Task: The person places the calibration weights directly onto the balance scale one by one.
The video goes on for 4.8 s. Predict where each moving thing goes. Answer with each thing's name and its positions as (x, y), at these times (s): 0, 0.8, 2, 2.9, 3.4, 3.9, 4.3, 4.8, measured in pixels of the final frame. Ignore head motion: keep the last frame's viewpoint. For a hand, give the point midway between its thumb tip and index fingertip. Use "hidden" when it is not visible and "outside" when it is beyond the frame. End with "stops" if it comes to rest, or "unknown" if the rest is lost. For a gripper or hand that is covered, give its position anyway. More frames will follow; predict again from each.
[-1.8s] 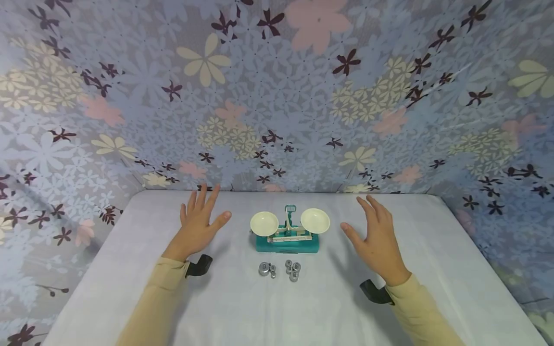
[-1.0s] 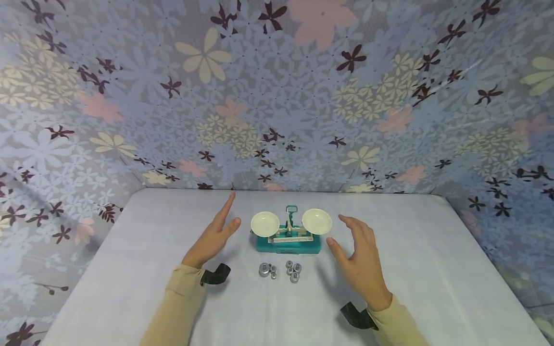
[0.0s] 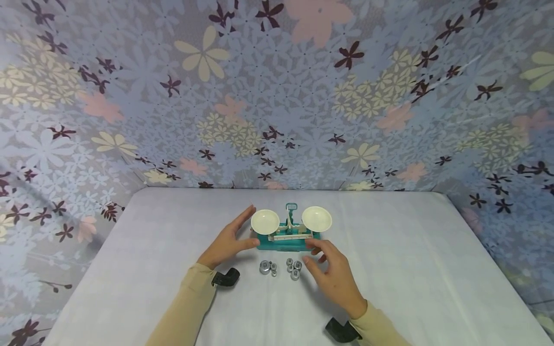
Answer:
medium silver calibration weight: (298, 265) (298, 265) (297, 266) (298, 262) (298, 257) (305, 242) (306, 237) (312, 230)
left hand: (264, 222) (265, 230) stops
right hand: (311, 249) (302, 258) (302, 263) (306, 256) (307, 250) (315, 238) (317, 232) (322, 223)

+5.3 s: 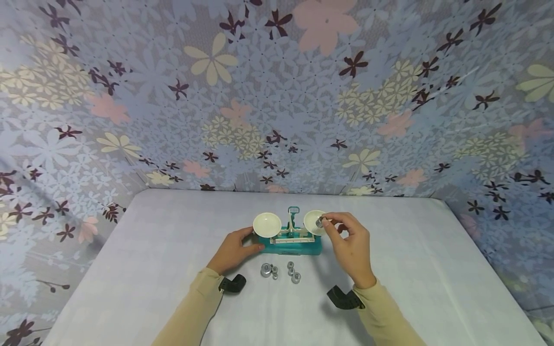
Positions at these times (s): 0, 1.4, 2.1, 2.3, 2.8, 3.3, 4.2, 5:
right hand: (330, 217) (331, 212) (331, 213) (330, 214) (329, 215) (328, 216) (327, 216) (317, 231)

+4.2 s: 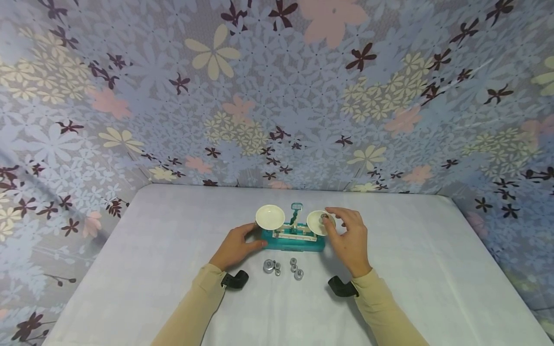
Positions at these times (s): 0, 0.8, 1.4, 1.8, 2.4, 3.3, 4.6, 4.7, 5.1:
right hand: (330, 214) (321, 228) (313, 247) (306, 261) (302, 269) stops

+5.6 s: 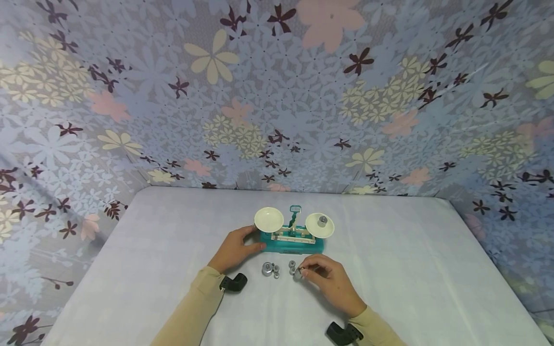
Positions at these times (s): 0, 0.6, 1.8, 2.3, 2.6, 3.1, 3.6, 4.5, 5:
medium silver calibration weight: (298, 275) (301, 269) (312, 244) (312, 236) (312, 233) (315, 231) (320, 229) stops
right hand: (306, 268) (311, 262) (320, 240) (321, 232) (321, 228) (324, 227) (329, 225) (333, 225) (334, 225)

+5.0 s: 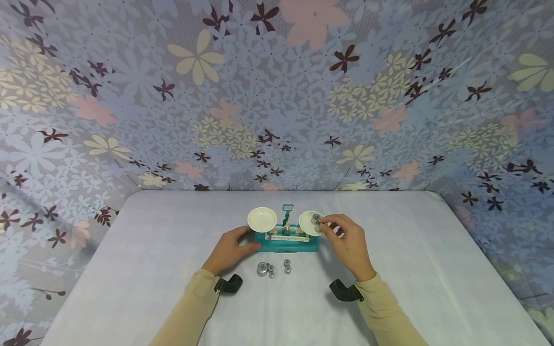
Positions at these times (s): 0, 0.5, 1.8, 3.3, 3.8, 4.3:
right hand: (327, 223) (326, 223) (309, 233) (293, 253) (292, 257) (293, 258)

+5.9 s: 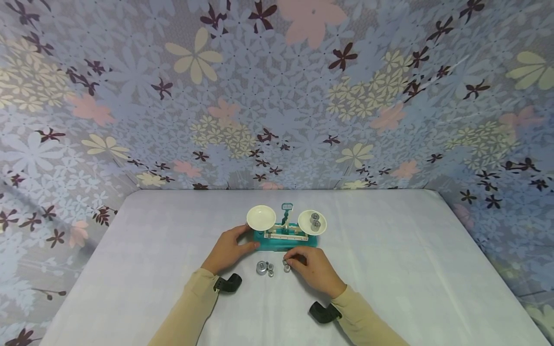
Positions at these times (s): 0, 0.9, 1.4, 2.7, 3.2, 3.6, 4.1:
small silver calibration weight: (286, 262) (285, 260) (286, 259) (288, 252) (291, 248) (296, 242) (298, 235)
right hand: (292, 259) (293, 256) (294, 255) (296, 250) (299, 246) (303, 241) (306, 233)

